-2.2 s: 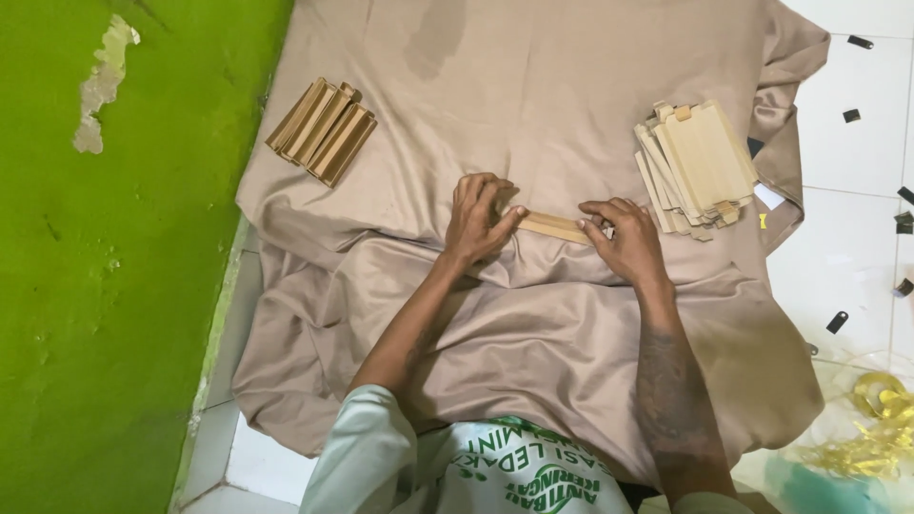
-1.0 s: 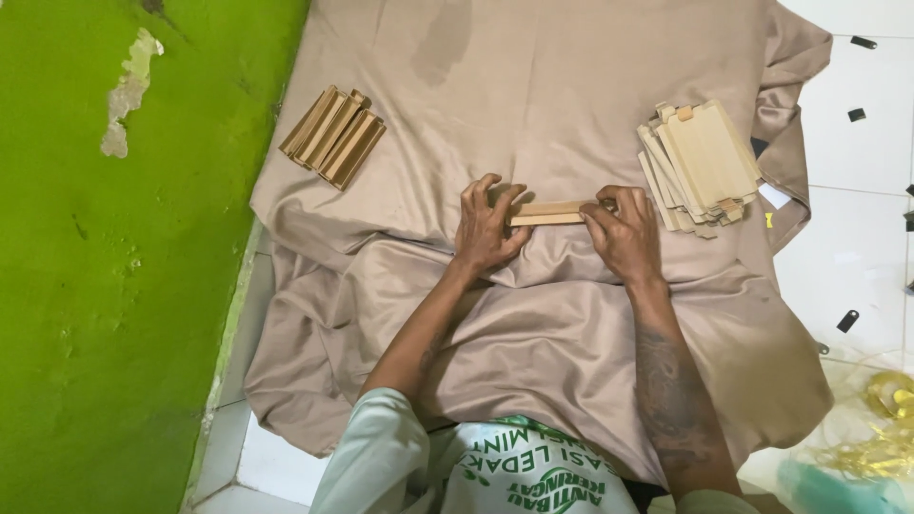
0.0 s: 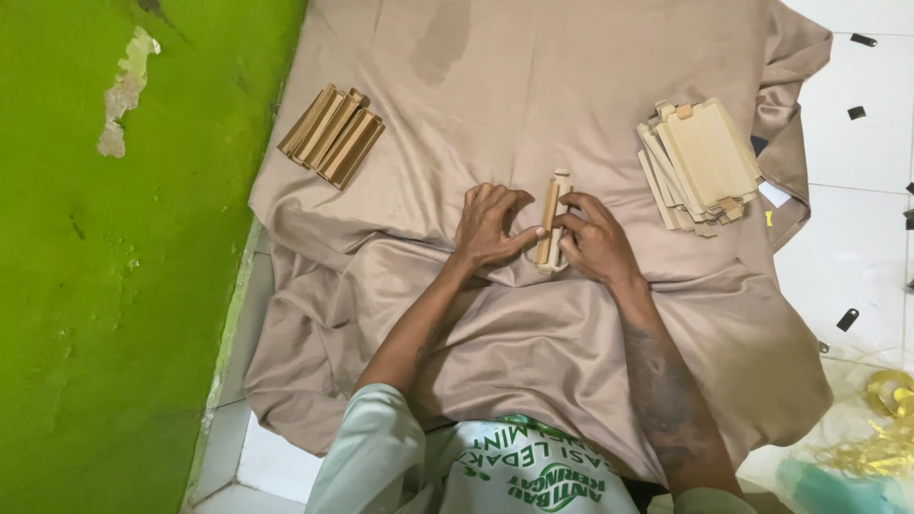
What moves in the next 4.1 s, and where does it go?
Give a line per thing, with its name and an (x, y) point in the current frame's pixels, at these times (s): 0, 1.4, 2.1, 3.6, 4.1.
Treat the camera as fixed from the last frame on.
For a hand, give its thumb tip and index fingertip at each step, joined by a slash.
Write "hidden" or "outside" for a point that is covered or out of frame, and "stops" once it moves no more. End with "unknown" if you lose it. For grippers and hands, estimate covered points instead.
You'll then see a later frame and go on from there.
brown cardboard box blank: (553, 221) (558, 193) (560, 192) (562, 202) (551, 199)
left hand: (545, 233)/(531, 201) (537, 223)/(543, 206) (541, 227)/(542, 204) (545, 213)/(541, 195) (525, 212)/(533, 203)
right hand: (564, 231)/(555, 226) (566, 220)/(568, 208) (565, 236)/(569, 207) (580, 234)/(578, 207) (577, 245)/(574, 211)

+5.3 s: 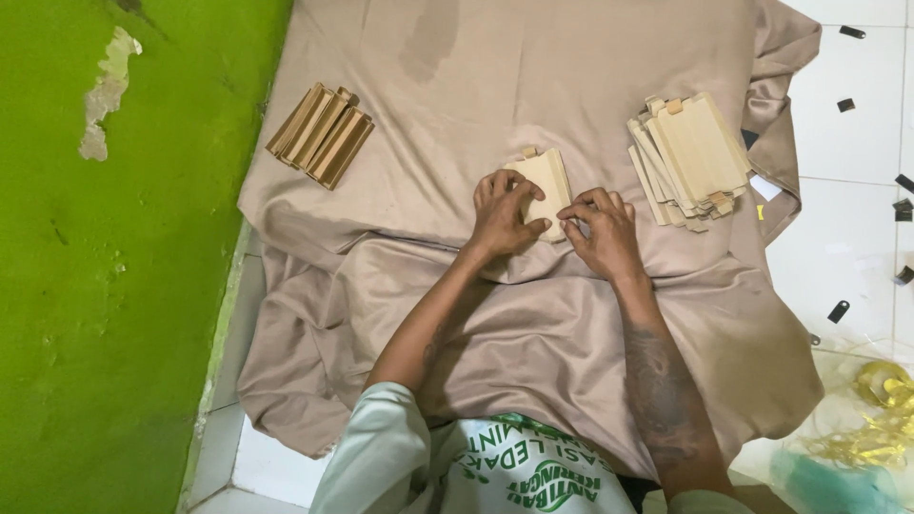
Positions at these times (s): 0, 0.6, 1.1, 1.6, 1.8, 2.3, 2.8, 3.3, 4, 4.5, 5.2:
brown cardboard box blank: (543, 193) (541, 192) (540, 188) (542, 194) (542, 193) (545, 194) (553, 191) (557, 194) (559, 195) (561, 202) (565, 208)
left hand: (544, 224)/(539, 198) (544, 242)/(542, 187) (544, 215)/(535, 177) (530, 185)/(523, 157) (530, 174)/(524, 159) (537, 184)/(534, 166) (543, 185)/(534, 169) (542, 190)/(525, 166) (523, 191)/(517, 170) (519, 185)/(528, 167) (526, 190)/(534, 187)
right hand: (566, 229)/(561, 221) (558, 235)/(561, 220) (556, 228)/(556, 220) (561, 228)/(560, 220) (561, 226)/(561, 219) (562, 227)/(561, 218) (575, 223)/(559, 217) (575, 221)/(583, 222) (597, 208)/(594, 182) (597, 209)/(595, 188) (610, 210)/(594, 201)

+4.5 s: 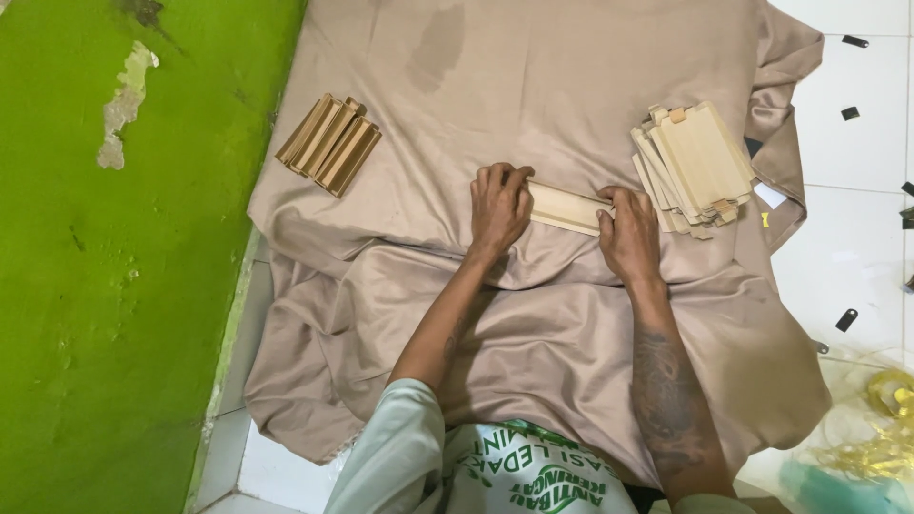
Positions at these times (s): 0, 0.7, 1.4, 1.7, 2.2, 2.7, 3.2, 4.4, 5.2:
left hand: (523, 192)/(532, 174) (530, 197)/(538, 194) (542, 212)/(562, 201) (525, 209)/(535, 201) (533, 220)/(524, 184) (533, 225)/(530, 196) (521, 211)/(526, 201) (535, 210)/(521, 195) (549, 223)/(537, 202)
right hand: (600, 215)/(598, 195) (613, 217)/(598, 208) (594, 233)/(570, 215) (608, 243)/(598, 213) (604, 211)/(617, 211) (600, 206)/(608, 203) (602, 227)/(603, 216) (591, 222)/(619, 205) (589, 221)/(592, 213)

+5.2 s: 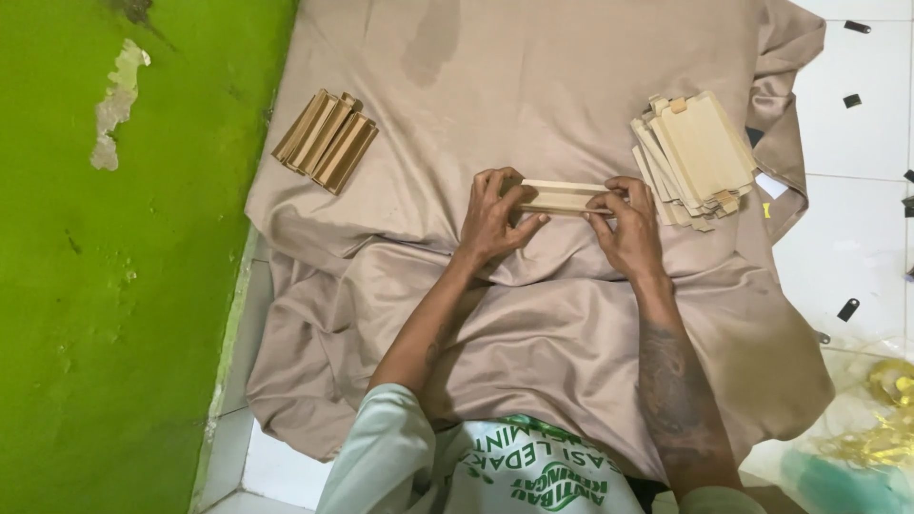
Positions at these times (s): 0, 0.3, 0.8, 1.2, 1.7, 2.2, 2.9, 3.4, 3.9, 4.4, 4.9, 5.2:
brown cardboard box blank: (564, 197) (560, 200) (565, 196) (561, 197) (555, 199) (554, 210) (555, 216) (551, 211) (556, 208) (549, 198) (542, 194) (538, 200)
left hand: (547, 218)/(534, 196) (537, 215)/(524, 214) (529, 213)/(529, 207) (545, 223)/(542, 209) (543, 217)/(540, 212) (538, 216)/(516, 197) (535, 215)/(533, 208) (534, 208)/(533, 205) (544, 213)/(541, 199) (570, 216)/(564, 210) stops
right hand: (587, 215)/(591, 206) (582, 220)/(590, 218) (584, 221)/(590, 216) (576, 231)/(576, 218) (570, 222)/(577, 216) (577, 215)/(587, 191) (578, 215)/(576, 209) (578, 227)/(570, 217) (577, 219)/(579, 214) (586, 219)/(587, 205) (589, 212)/(592, 185) (579, 214)/(587, 192)

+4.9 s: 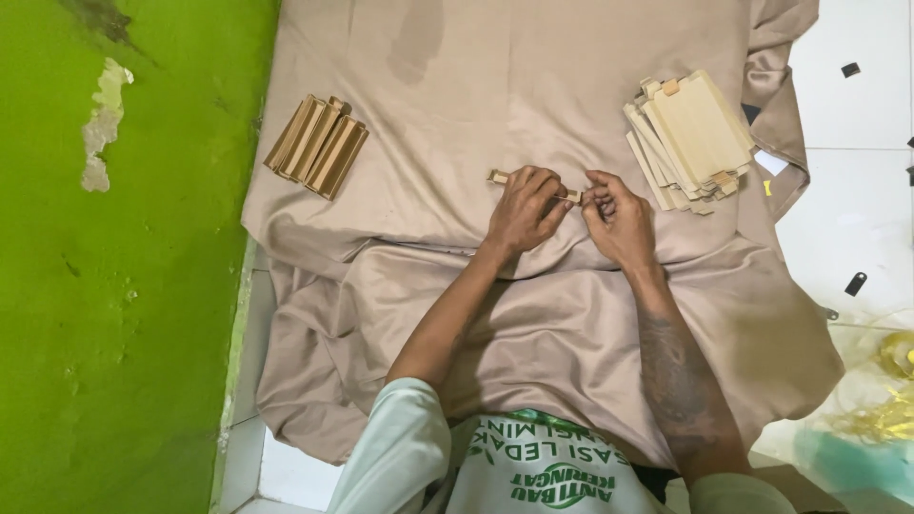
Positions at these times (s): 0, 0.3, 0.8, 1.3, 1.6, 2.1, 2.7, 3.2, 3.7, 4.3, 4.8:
brown cardboard box blank: (538, 187) (534, 193) (536, 194) (543, 173) (551, 180) (553, 191) (552, 196) (550, 193) (545, 196) (553, 194) (556, 198)
left hand: (570, 205)/(562, 198) (570, 209)/(567, 198) (571, 213)/(570, 194) (555, 209)/(547, 177) (563, 211)/(542, 183) (534, 193)/(543, 184) (562, 207)/(548, 187) (559, 205)/(549, 188) (564, 213)/(551, 189) (556, 205)/(551, 189) (521, 194)/(521, 187)
right hand: (587, 203)/(588, 175) (578, 205)/(584, 182) (571, 205)/(575, 191) (571, 204)/(574, 202) (555, 238)/(563, 216) (589, 204)/(590, 187) (590, 213)/(589, 204) (584, 206)/(585, 189) (581, 202)/(587, 178) (577, 207)/(577, 185) (570, 212)/(569, 183)

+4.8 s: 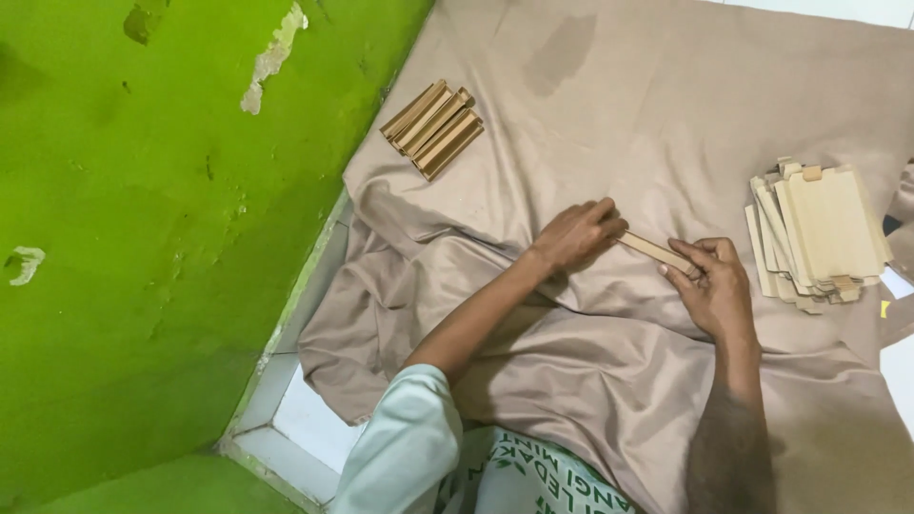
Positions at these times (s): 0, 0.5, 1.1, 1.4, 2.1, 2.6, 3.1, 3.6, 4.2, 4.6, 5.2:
brown cardboard box blank: (654, 251) (648, 249) (475, 158) (464, 149) (455, 162) stops
brown cardboard box blank: (833, 226) (833, 226) (833, 226) (833, 226) (834, 221) (834, 220) (837, 226) (667, 231) (650, 229) stops
left hand: (619, 236)/(622, 229) (618, 239)/(616, 240) (443, 178)/(446, 175) (445, 179)/(446, 176) (654, 231)/(645, 203) (652, 231)/(643, 205) (649, 230)/(642, 203) (636, 244)/(637, 231) (606, 238)/(605, 236) (606, 231)/(599, 228) (611, 233)/(604, 228)
right hand: (664, 270)/(672, 241) (675, 264)/(677, 249) (683, 272)/(693, 251) (683, 274)/(688, 257) (783, 272)/(823, 258) (815, 273)/(812, 266) (818, 277)/(817, 275) (679, 271)/(676, 259) (676, 262)/(683, 260) (675, 260)/(688, 252) (671, 260)/(679, 257)

